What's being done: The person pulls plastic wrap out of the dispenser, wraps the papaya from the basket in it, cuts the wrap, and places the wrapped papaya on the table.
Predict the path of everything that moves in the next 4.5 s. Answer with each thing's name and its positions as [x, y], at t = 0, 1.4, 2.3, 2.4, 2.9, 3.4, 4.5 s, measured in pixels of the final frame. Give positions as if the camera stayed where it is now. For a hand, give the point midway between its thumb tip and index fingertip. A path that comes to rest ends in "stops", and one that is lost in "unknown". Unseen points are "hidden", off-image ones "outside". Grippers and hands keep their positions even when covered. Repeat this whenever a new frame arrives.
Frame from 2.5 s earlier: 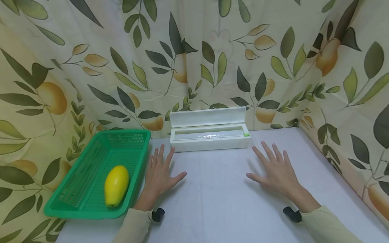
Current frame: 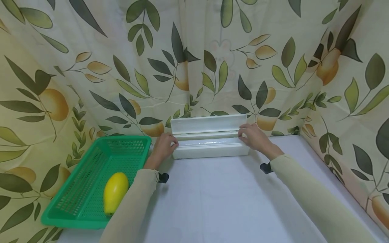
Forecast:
clear plastic wrap sheet: [210, 143] [210, 141] [209, 137] [209, 136] [209, 133] [208, 130] [209, 127]
left hand: [185, 144] [184, 139] [180, 132] [179, 131] [177, 125] [175, 119] [168, 114]
right hand: [246, 138] [244, 134] [248, 125] [249, 124] [252, 119] [253, 113] [259, 105]

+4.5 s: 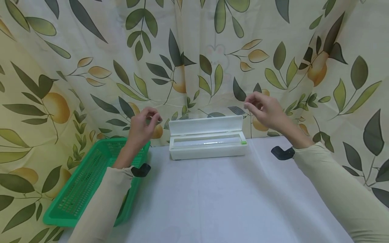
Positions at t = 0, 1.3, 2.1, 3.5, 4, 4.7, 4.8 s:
clear plastic wrap sheet: [205, 127] [206, 128] [208, 144] [212, 191] stops
left hand: [166, 115] [158, 118] [153, 145] [179, 222] [180, 224] [175, 208] [175, 206]
right hand: [252, 105] [264, 106] [275, 139] [264, 218] [259, 222] stops

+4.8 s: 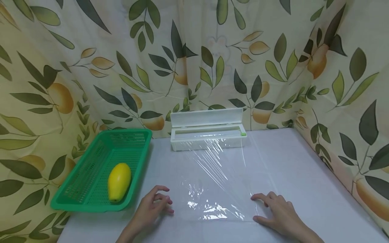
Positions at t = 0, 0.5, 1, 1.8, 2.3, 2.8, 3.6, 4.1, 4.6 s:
yellow papaya: [119, 182] [119, 182] [119, 182] [124, 181] [123, 180] [118, 160] [153, 138] [191, 152] [211, 169]
left hand: [176, 194] [156, 165] [129, 154] [131, 173] [133, 172] [128, 154] [160, 137] [199, 153] [221, 173]

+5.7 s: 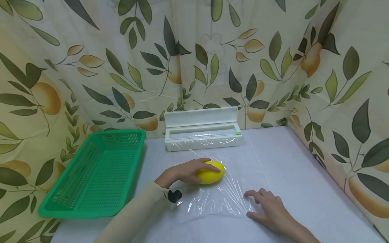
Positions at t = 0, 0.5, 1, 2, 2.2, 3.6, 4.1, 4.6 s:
clear plastic wrap sheet: [209, 182] [210, 182] [209, 182] [209, 182] [208, 181] [205, 160] stops
left hand: [216, 176] [215, 175] [192, 202] [181, 216] [179, 209] [180, 152] [178, 157] [179, 164]
right hand: [251, 206] [253, 212] [253, 212] [258, 215] [260, 210] [242, 152] [239, 153] [241, 157]

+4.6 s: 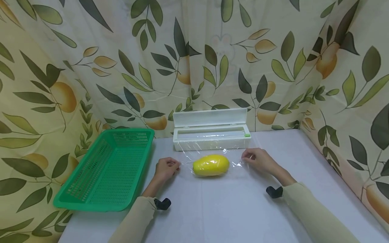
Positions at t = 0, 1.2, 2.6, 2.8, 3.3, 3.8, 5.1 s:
yellow papaya: [211, 165] [211, 165] [211, 170] [210, 168] [210, 162] [209, 160] [210, 153]
clear plastic wrap sheet: [211, 160] [212, 162] [212, 162] [211, 161] [211, 157] [210, 156] [211, 152]
left hand: [186, 164] [181, 155] [211, 168] [211, 166] [211, 159] [212, 159] [211, 153]
right hand: [249, 159] [250, 155] [228, 165] [228, 162] [226, 154] [226, 153] [223, 150]

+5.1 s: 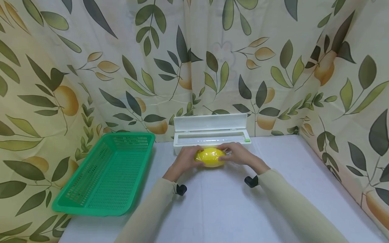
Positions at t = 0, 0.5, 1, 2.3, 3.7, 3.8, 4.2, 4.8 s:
clear plastic wrap sheet: [211, 156] [210, 154] [212, 156] [212, 156] [229, 156] stops
left hand: [211, 157] [211, 156] [211, 156] [211, 156] [231, 146] [237, 143] [251, 139] [256, 140]
right hand: [223, 154] [223, 153] [231, 152] [249, 141] [253, 139] stops

